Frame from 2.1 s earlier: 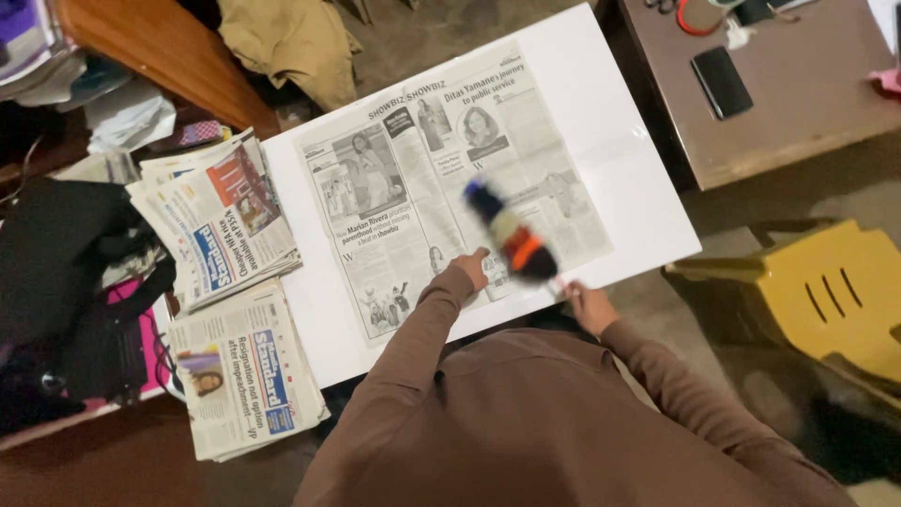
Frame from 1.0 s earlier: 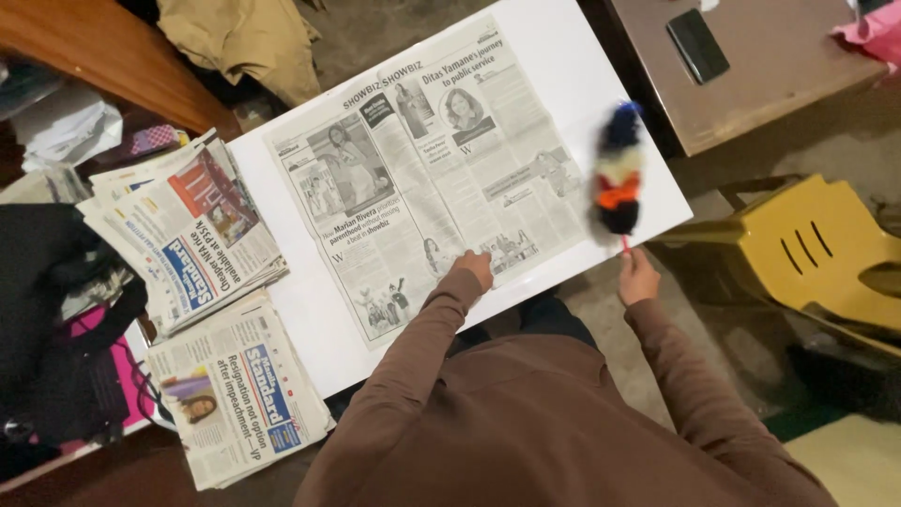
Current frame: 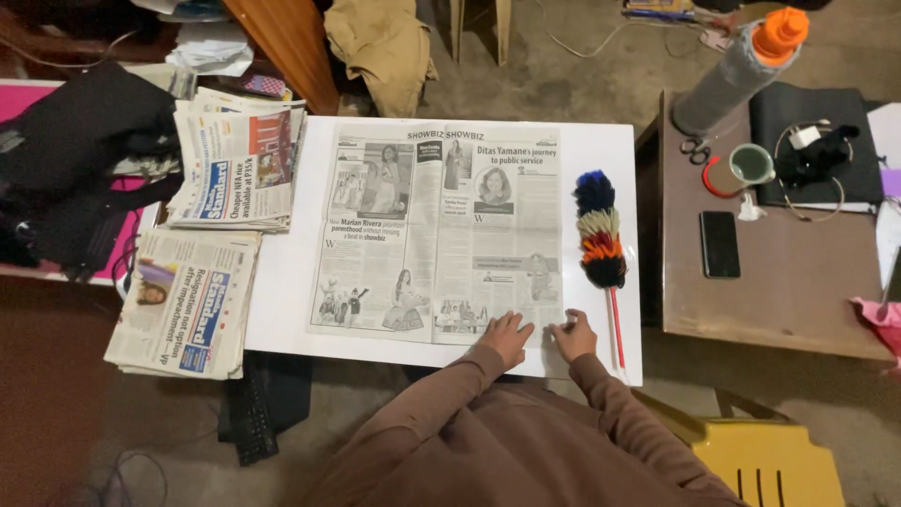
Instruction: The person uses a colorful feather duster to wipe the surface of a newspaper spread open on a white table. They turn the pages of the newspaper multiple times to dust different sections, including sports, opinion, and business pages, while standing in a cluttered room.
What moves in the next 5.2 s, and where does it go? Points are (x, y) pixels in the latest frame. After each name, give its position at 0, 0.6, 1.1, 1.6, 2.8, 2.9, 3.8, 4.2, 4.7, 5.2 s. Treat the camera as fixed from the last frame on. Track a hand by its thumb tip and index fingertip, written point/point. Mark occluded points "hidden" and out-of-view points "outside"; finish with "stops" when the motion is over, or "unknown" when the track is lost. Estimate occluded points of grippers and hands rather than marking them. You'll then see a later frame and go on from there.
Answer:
colorful feather duster: (601, 245) (601, 245) (601, 245) (601, 245) (591, 261) (582, 268) (551, 281) (547, 265) (399, 315) (375, 293)
newspaper with Showbiz and Life pages: (438, 232) (441, 237) (443, 240) (432, 239) (354, 250) (355, 234) stops
left hand: (519, 352)/(531, 325) (539, 345)/(531, 315) (541, 340)/(533, 286) (466, 312)/(457, 274) (290, 319)/(259, 325) (320, 318)/(296, 308) (416, 325)/(397, 290) (399, 345)/(388, 314) (373, 349)/(368, 331) (368, 366)/(364, 339)
right hand: (550, 325)/(569, 308) (543, 312)/(552, 307) (538, 301)/(543, 318) (526, 296)/(517, 302) (570, 307)/(582, 311) (562, 312)/(569, 316) (536, 330)/(534, 334) (537, 318)/(530, 319) (452, 315)/(449, 311) (417, 278)/(417, 272)

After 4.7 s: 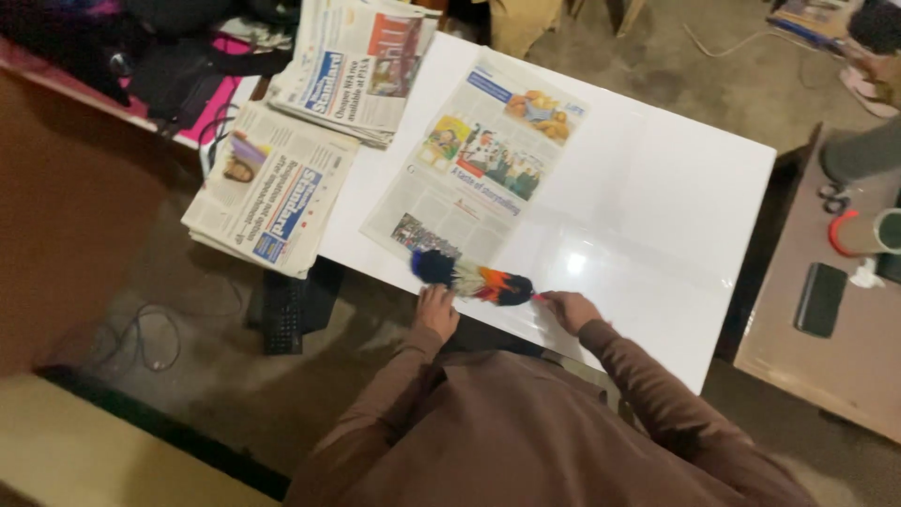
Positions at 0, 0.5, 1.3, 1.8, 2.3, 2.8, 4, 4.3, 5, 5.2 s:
colorful feather duster: (487, 283) (460, 251) (565, 72) (497, 161) (549, 235) (543, 256) (425, 310) (445, 273) (475, 304) (556, 297)
left hand: (452, 307)/(451, 287) (446, 323)/(449, 296) (446, 287)/(443, 257) (445, 281)/(447, 257) (475, 285)/(473, 251) (521, 195)/(517, 176) (517, 227)/(525, 205) (517, 224)/(526, 203) (517, 221)/(531, 199) (513, 227)/(527, 201)
right hand: (546, 302)/(541, 296) (518, 253)/(517, 246) (578, 120)/(587, 133) (540, 208)/(546, 212) (590, 288)/(590, 294) (590, 309)/(584, 299) (452, 333)/(446, 325) (462, 315)/(459, 299) (532, 341)/(525, 335) (614, 349)/(604, 345)

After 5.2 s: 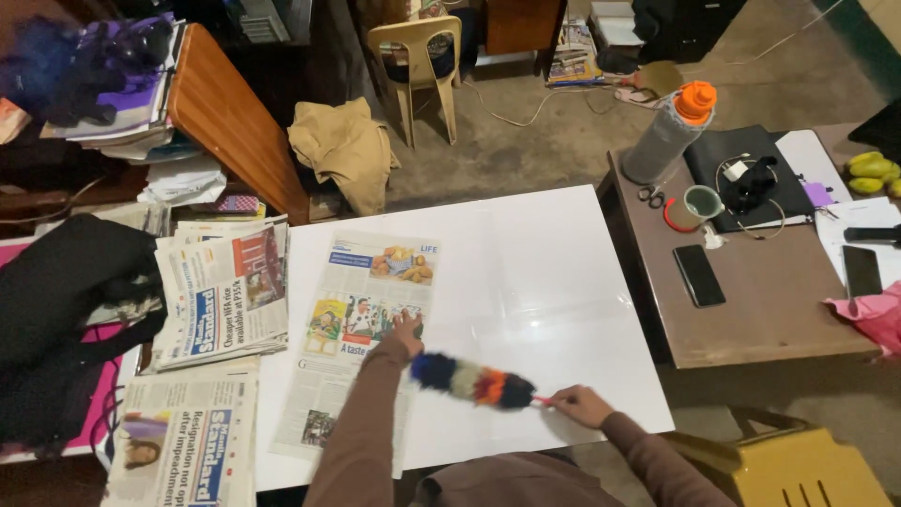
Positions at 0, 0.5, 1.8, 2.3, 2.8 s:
colorful feather duster: (484, 384) (545, 307) stops
newspaper with Showbiz and Life pages: (356, 341) (356, 341) (362, 344) (365, 346) (413, 321)
left hand: (417, 343)/(418, 313) (436, 365)/(402, 339) (402, 399)/(384, 354) (427, 381)/(409, 347) (420, 362)/(417, 328)
right hand: (553, 404)/(546, 404) (577, 364)/(590, 337) (426, 363)/(434, 360) (454, 370)/(451, 371) (481, 351)/(476, 348)

